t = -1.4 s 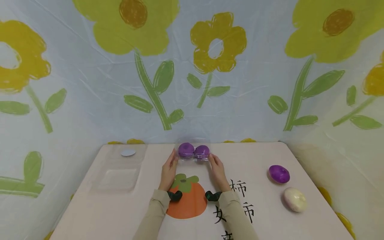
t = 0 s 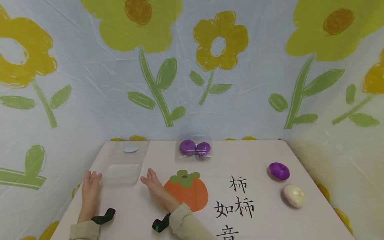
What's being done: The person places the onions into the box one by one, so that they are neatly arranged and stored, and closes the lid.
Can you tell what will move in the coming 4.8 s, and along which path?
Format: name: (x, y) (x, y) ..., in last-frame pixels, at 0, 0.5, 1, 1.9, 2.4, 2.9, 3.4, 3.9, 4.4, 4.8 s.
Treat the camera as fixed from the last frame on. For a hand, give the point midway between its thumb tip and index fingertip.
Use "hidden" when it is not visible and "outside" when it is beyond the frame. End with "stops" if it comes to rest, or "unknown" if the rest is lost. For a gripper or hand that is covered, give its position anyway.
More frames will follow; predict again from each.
clear clamshell box with oval label: (125, 165) (125, 167) (128, 183) (153, 202) (184, 204) (195, 204) (194, 197) (194, 194) (195, 198) (197, 197)
left hand: (92, 173) (97, 177) (101, 197) (130, 222) (162, 222) (177, 222) (177, 220) (170, 192) (179, 193) (180, 191)
right hand: (146, 174) (139, 180) (146, 197) (179, 220) (214, 219) (228, 216) (227, 200) (222, 182) (216, 188) (215, 186)

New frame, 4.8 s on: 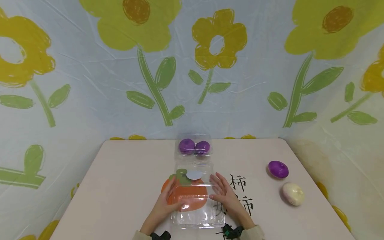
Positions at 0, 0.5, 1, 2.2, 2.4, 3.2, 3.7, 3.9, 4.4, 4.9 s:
white onion: (293, 193) (293, 193) (293, 193) (293, 193) (293, 193) (293, 194) (293, 193) (293, 191) (288, 184) (279, 176)
left hand: (180, 189) (179, 190) (183, 199) (182, 202) stops
right hand: (215, 185) (215, 184) (215, 185) (308, 182) (307, 185) (298, 190) (296, 191) (296, 188) (291, 181) (279, 174)

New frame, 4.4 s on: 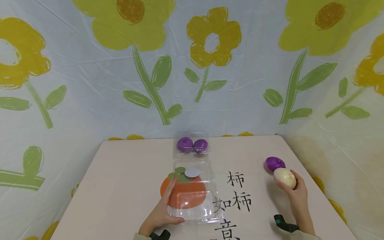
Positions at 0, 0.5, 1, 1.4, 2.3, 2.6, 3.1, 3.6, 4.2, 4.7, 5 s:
white onion: (285, 179) (275, 171) (252, 170) (225, 175) (189, 194) (184, 198) (184, 200) (185, 201) (186, 203) stops
right hand: (287, 176) (276, 169) (252, 169) (224, 174) (186, 196) (182, 200) (182, 202) (183, 201) (185, 199) (196, 188) (217, 176)

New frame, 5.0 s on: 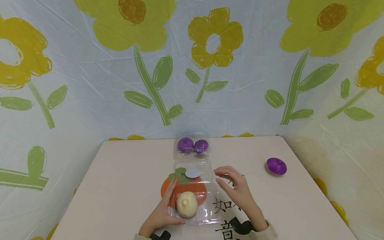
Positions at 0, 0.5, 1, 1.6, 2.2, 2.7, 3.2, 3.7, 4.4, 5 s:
purple onion: (276, 166) (276, 166) (276, 166) (276, 166) (276, 166) (275, 166) (275, 167) (276, 166) (272, 159) (259, 158)
right hand: (218, 177) (261, 162) (285, 165) (281, 168) (281, 168) (282, 167) (278, 167) (279, 167) (274, 159) (261, 157)

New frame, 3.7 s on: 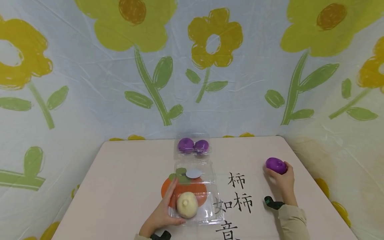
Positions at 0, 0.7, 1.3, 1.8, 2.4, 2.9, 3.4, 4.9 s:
purple onion: (276, 166) (272, 159) (259, 158) (247, 161) (227, 175) (211, 193) (209, 199) (207, 205)
right hand: (280, 167) (275, 159) (261, 157) (248, 162) (226, 176) (211, 195) (209, 201) (209, 199)

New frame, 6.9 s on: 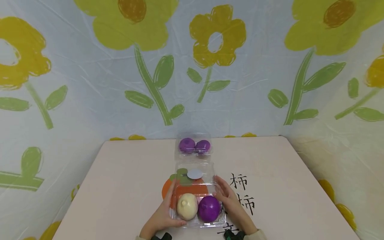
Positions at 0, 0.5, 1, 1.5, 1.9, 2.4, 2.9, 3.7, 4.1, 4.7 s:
clear clamshell box with oval label: (197, 195) (197, 195) (196, 196) (196, 196) (197, 195) (197, 194) (197, 193) (199, 205) (199, 207) (198, 200)
right hand: (215, 185) (215, 185) (214, 187) (215, 188) (215, 189) (216, 186) (216, 185) (217, 190) (218, 192) (221, 186)

